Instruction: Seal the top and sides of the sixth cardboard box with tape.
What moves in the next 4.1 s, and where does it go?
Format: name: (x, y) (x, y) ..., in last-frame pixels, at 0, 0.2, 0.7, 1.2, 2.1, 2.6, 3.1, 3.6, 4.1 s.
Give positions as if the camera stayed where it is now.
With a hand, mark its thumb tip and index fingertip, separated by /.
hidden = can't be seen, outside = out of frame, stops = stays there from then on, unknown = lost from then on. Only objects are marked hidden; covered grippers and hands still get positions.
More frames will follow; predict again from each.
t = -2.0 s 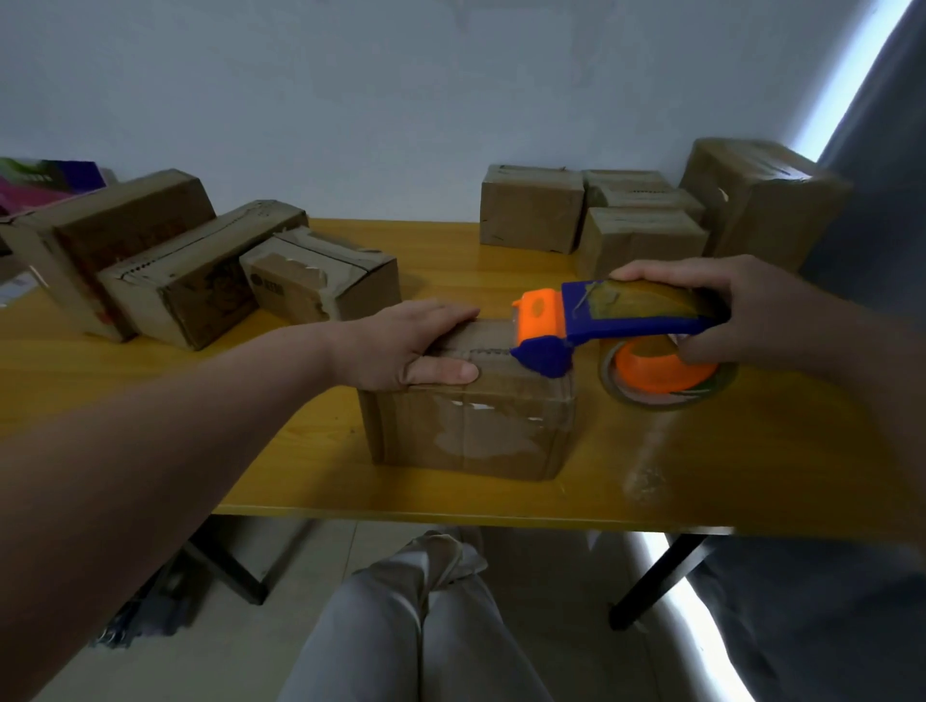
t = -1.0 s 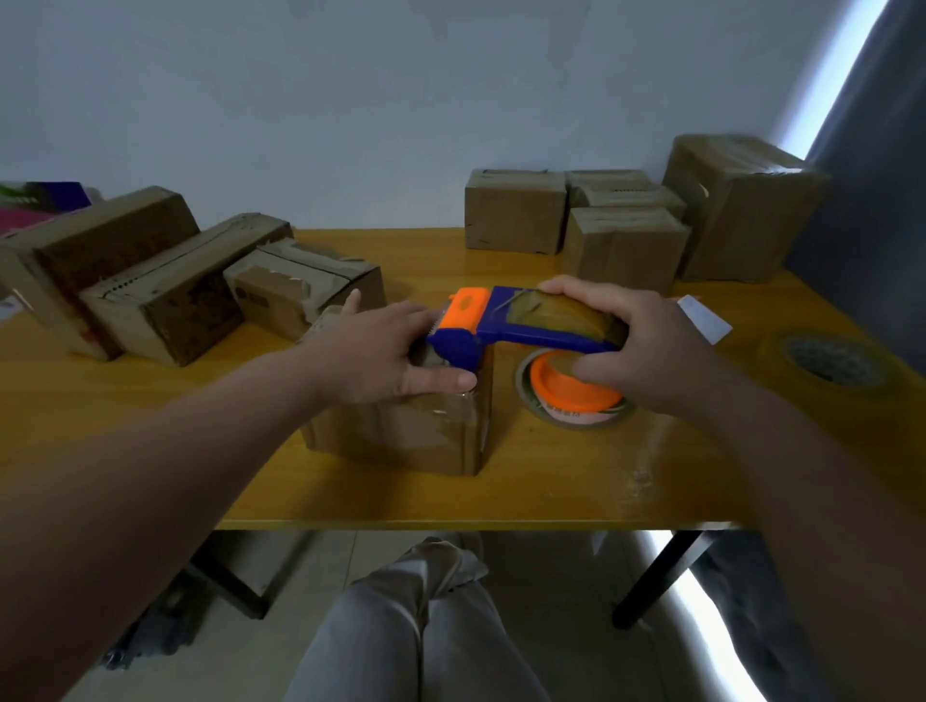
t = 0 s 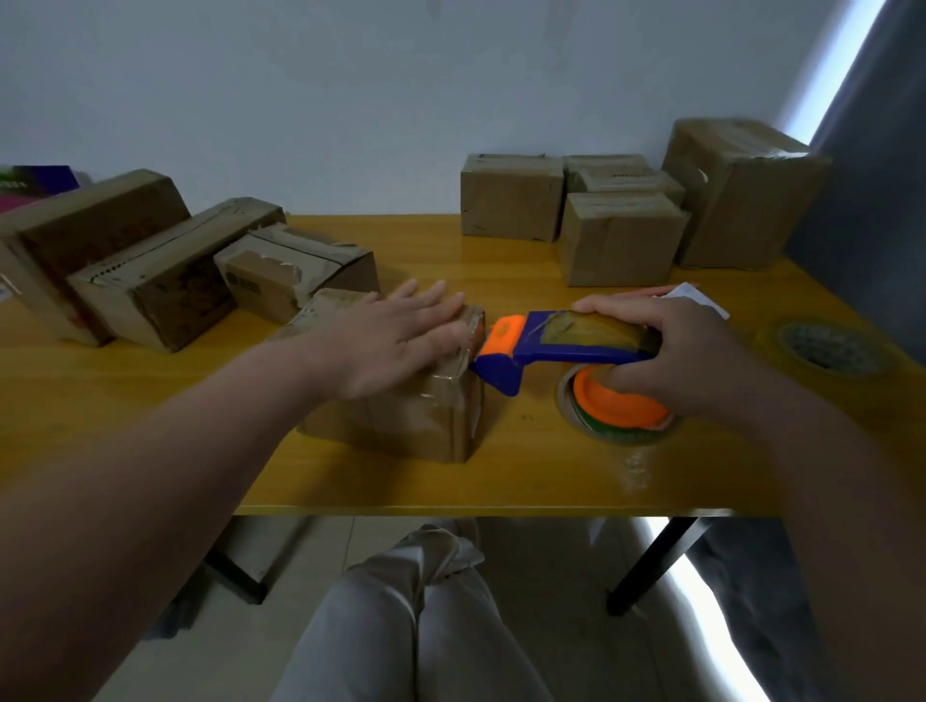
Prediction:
small cardboard box with red and white label: (391, 381) (384, 379) (379, 371) (394, 363) (398, 362) (394, 361) (416, 354) (422, 352) (446, 341)
blue and orange tape dispenser: (579, 362) (572, 366) (571, 376) (577, 397) (548, 393) (555, 381) (594, 382) (607, 342) (599, 326)
left hand: (464, 329)/(463, 286) (396, 318)/(366, 285) (486, 379)/(485, 292) (465, 390)/(492, 297) (451, 390)/(495, 303) (449, 386)/(492, 305) (434, 386)/(494, 307) (487, 343)/(479, 295) (439, 381)/(498, 308)
right hand: (594, 373)/(566, 297) (587, 381)/(565, 302) (585, 394)/(564, 309) (565, 406)/(578, 307) (511, 376)/(525, 332) (523, 354)/(554, 347) (566, 339)/(586, 336) (598, 331)/(629, 300) (606, 376)/(628, 285)

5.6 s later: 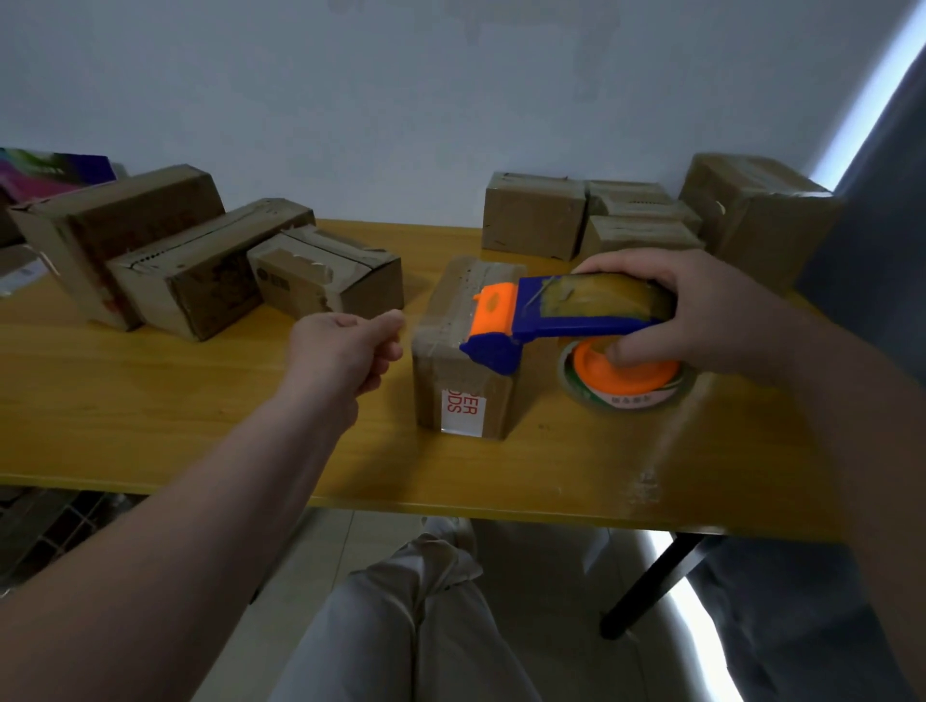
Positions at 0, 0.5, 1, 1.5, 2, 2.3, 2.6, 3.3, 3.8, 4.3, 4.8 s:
blue and orange tape dispenser: (583, 331) (568, 340) (567, 348) (564, 351) (532, 349) (550, 346) (623, 360) (610, 378) (675, 395) (601, 392) (621, 431)
left hand: (397, 311)/(398, 330) (404, 333)/(404, 359) (387, 337)/(395, 325) (440, 371)/(395, 305) (454, 386)/(469, 305) (455, 392)/(475, 299) (466, 394)/(470, 297) (513, 414)/(506, 310) (500, 413)/(511, 315) (453, 397)/(508, 313) (455, 394)/(512, 313)
right hand: (598, 354)/(563, 271) (589, 365)/(555, 283) (589, 374)/(563, 289) (583, 380)/(568, 287) (551, 376)/(542, 286) (562, 374)/(545, 282) (632, 389)/(603, 298) (610, 400)/(600, 313) (663, 413)/(635, 328) (582, 385)/(560, 335) (589, 411)/(593, 394)

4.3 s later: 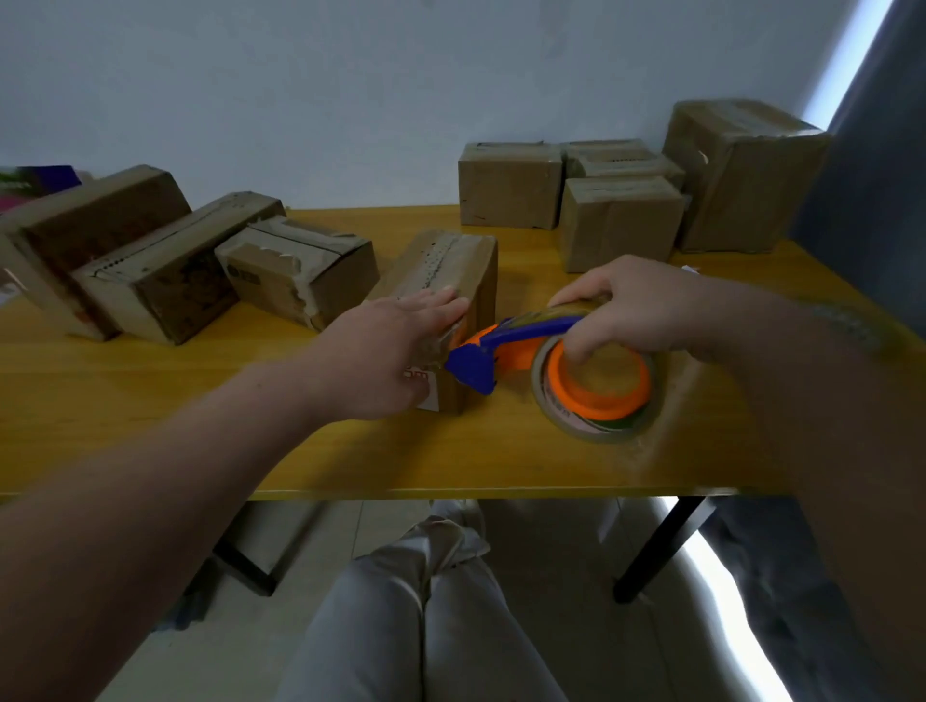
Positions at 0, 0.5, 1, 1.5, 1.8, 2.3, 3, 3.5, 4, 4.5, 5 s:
blue and orange tape dispenser: (558, 362) (584, 401) (580, 335) (587, 361) stops
left hand: (424, 380)/(474, 288) (427, 377)/(479, 288) (414, 350)/(479, 279) (428, 337)/(453, 295) (418, 339)/(451, 295) (431, 335)/(452, 306) (443, 334)/(455, 317) (419, 359)/(433, 292) (374, 287)/(365, 229) (420, 306)/(373, 217) (424, 322)/(400, 235)
right hand: (553, 357)/(530, 306) (562, 382)/(569, 364) (582, 337)/(599, 282) (479, 368)/(481, 289) (454, 384)/(467, 306) (466, 344)/(456, 292) (446, 342)/(455, 323) (443, 328)/(443, 326) (447, 228)/(457, 237) (439, 211)/(458, 226) (441, 224)/(459, 239)

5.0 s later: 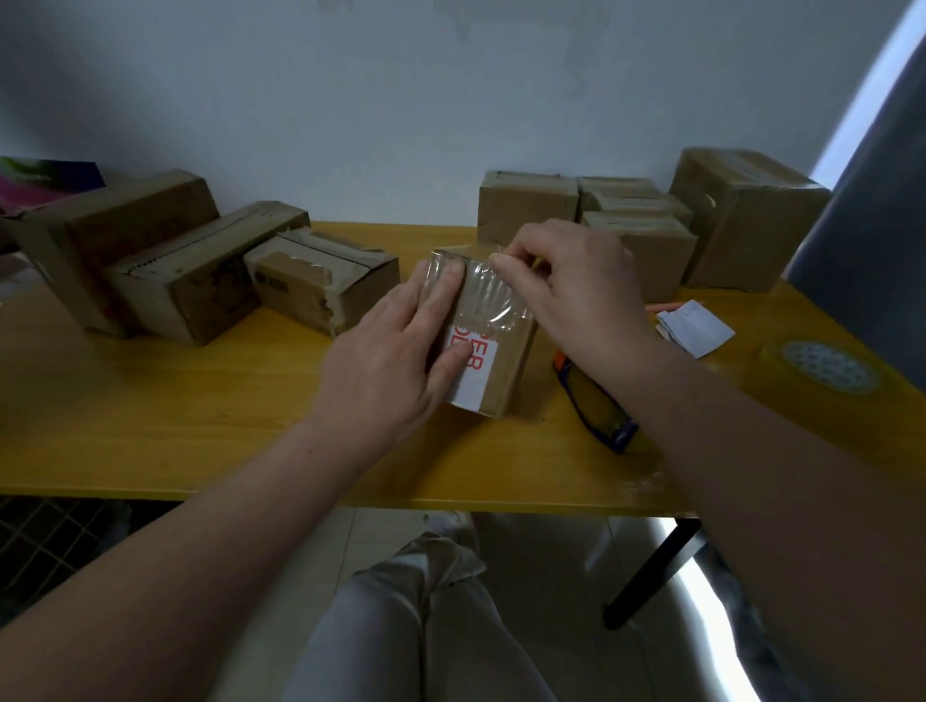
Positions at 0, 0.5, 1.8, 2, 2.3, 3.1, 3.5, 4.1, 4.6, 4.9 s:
small cardboard box with red and white label: (473, 331) (473, 364) (487, 366) (487, 367) (490, 368) (487, 364) (500, 389) (514, 355) (487, 348) (487, 348)
blue and orange tape dispenser: (603, 398) (603, 398) (603, 398) (603, 398) (603, 398) (605, 372) (635, 323) (631, 309) (593, 274) (578, 295)
left hand: (471, 338)/(452, 256) (436, 404)/(436, 339) (419, 340)/(463, 331) (421, 342)/(465, 331) (427, 341)/(466, 335) (511, 364)/(487, 292) (432, 351)/(519, 310) (509, 372)/(514, 315) (461, 215)/(484, 273) (458, 272)/(471, 287)
right hand: (492, 249)/(504, 264) (496, 368)/(495, 354) (484, 454)/(437, 377) (514, 444)/(475, 366) (553, 463)/(514, 384) (604, 381)/(619, 343) (650, 300)/(650, 275) (614, 278)/(659, 251) (626, 317)/(612, 229) (600, 329)/(604, 244)

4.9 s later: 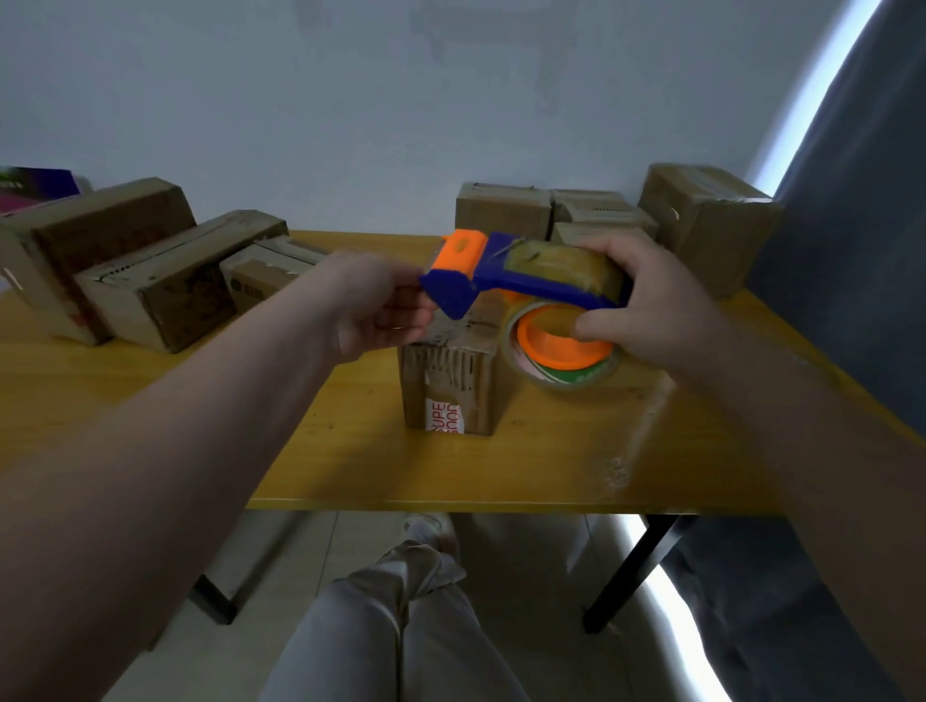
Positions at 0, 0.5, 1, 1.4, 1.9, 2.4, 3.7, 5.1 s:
small cardboard box with red and white label: (453, 356) (453, 356) (453, 356) (453, 356) (453, 356) (441, 343) (448, 341) (438, 342)
blue and orange tape dispenser: (535, 300) (575, 307) (573, 332) (565, 351) (568, 354) (531, 351) (563, 383) (590, 373)
left hand: (426, 278)/(438, 293) (387, 292)/(392, 296) (382, 315)/(378, 335) (394, 337)/(394, 361) (390, 338)/(395, 310) (430, 374)/(431, 294) (438, 380)/(475, 314) (444, 371)/(471, 311)
right hand: (560, 332)/(561, 252) (597, 324)/(569, 240) (599, 349)/(566, 271) (590, 375)/(565, 290) (587, 372)/(566, 295) (553, 366)/(535, 291) (574, 376)/(533, 332) (441, 430)/(459, 332)

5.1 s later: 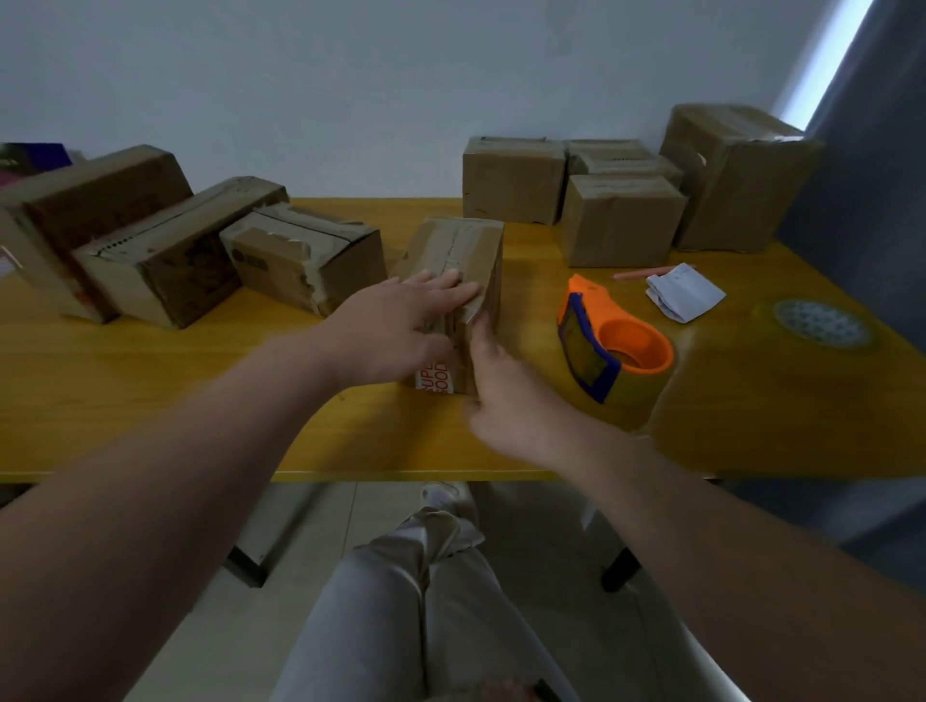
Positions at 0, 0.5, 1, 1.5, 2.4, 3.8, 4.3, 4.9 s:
small cardboard box with red and white label: (450, 304) (445, 303) (447, 303) (447, 302) (442, 279) (460, 330) stops
left hand: (457, 337)/(484, 271) (448, 323)/(461, 288) (463, 302)/(469, 298) (449, 319)/(457, 300) (423, 230)/(393, 171) (431, 357)/(426, 309) (410, 245)/(448, 288) (427, 242)/(456, 304)
right hand: (456, 398)/(471, 294) (491, 321)/(477, 269) (465, 322)/(468, 298) (465, 320)/(473, 308) (461, 196)/(474, 196) (460, 332)/(464, 319) (473, 401)/(435, 304) (488, 423)/(426, 343)

